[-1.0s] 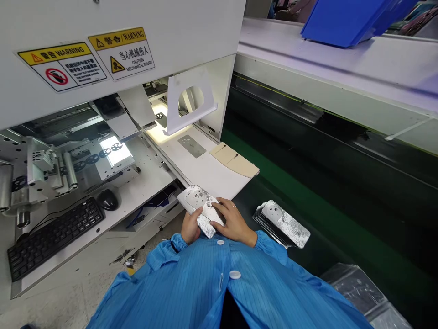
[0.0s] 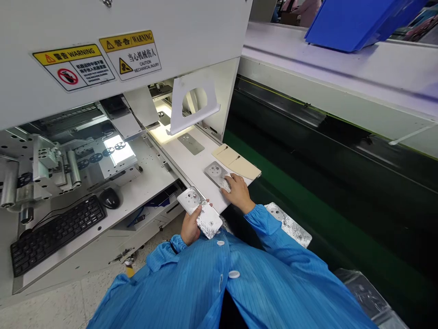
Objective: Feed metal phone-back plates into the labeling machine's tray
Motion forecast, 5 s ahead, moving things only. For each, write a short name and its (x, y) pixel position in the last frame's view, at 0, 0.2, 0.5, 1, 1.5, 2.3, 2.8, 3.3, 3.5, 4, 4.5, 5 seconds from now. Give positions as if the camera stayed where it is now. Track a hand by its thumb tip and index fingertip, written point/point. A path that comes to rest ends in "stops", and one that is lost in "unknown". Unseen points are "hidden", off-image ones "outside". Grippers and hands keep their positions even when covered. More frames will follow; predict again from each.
metal phone-back plate: (220, 177) (219, 175) (218, 172) (218, 169) (218, 167) (205, 155) stops
right hand: (222, 188)/(223, 177) (220, 188)/(223, 175) (212, 196)/(215, 183) unknown

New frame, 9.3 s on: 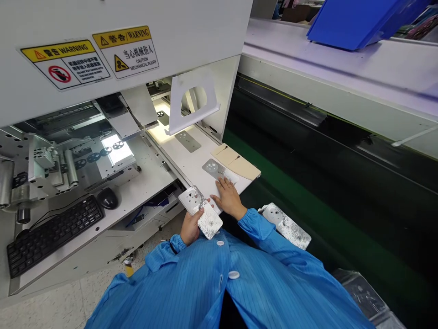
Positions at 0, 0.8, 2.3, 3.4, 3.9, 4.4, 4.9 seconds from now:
metal phone-back plate: (218, 172) (218, 170) (192, 155) stops
left hand: (205, 207)/(202, 195) (205, 206)/(202, 194) (201, 205)/(199, 196) (200, 205)/(198, 195) (201, 204)/(200, 196) (195, 202)/(197, 195) (204, 207)/(199, 195)
right hand: (211, 195)/(215, 182) (205, 188)/(213, 176) (206, 228)/(209, 200) (209, 225)/(212, 198) (208, 223)/(212, 199) (212, 220)/(213, 200) (212, 220)/(214, 200)

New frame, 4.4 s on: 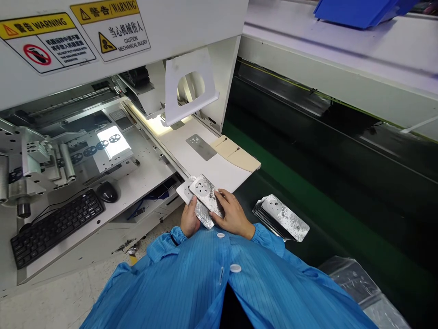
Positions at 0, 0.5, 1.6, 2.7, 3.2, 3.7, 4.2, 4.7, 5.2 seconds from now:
stack of metal phone-back plates: (199, 200) (200, 200) (201, 201) (170, 293) outside outside (157, 320) (204, 259) (213, 217)
metal phone-back plate: hidden hidden hidden outside outside (159, 252) (208, 240) (218, 251) (211, 217)
left hand: (195, 195)/(196, 187) (204, 199)/(199, 187) (203, 200)/(203, 190) outside outside outside (132, 323)/(165, 282) (221, 261)/(211, 241) (231, 213)/(224, 211)
right hand: (211, 212)/(213, 192) (211, 212)/(214, 192) (214, 212)/(214, 194) (179, 248)/(176, 237) outside (163, 269)/(168, 247) (218, 240)/(218, 229) (226, 230)/(224, 232) (224, 231)/(223, 212)

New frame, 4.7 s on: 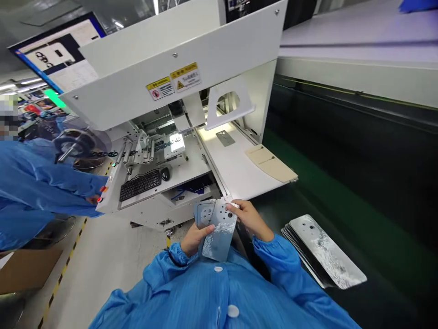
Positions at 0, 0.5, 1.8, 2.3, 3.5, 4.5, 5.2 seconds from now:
stack of metal phone-back plates: (205, 222) (223, 200) (218, 231) (223, 246) (206, 207) (206, 188) (208, 187)
metal phone-back plate: (220, 229) (229, 204) (228, 233) (233, 245) (221, 200) (240, 161) (240, 158)
left hand: (216, 226)/(217, 218) (238, 200)/(236, 201) (225, 226)/(220, 219) (229, 243)/(224, 237) (207, 196)/(212, 195) (207, 183)/(216, 182) (209, 181)/(217, 181)
right hand: (226, 204)/(227, 212) (231, 217)/(235, 202) (233, 248)/(236, 227) (238, 264)/(241, 244) (227, 217)/(231, 203) (233, 181)/(238, 172) (235, 178)/(240, 169)

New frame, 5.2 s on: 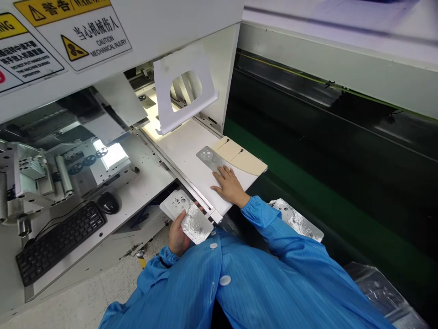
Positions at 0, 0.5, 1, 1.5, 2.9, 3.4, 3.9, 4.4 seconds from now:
stack of metal phone-back plates: (187, 217) (188, 216) (174, 257) outside outside (161, 317) (174, 265) (181, 247)
metal phone-back plate: (214, 163) (203, 163) stops
left hand: (186, 208)/(194, 201) (186, 209)/(194, 201) (178, 255)/(183, 233) outside outside outside/(166, 291) (175, 268)/(172, 246) (185, 249)/(182, 230)
right hand: (212, 187)/(213, 172) (210, 197)/(210, 186) (196, 262)/(194, 243) outside outside (182, 322)/(192, 303) (198, 255)/(197, 248) (194, 266)/(190, 234)

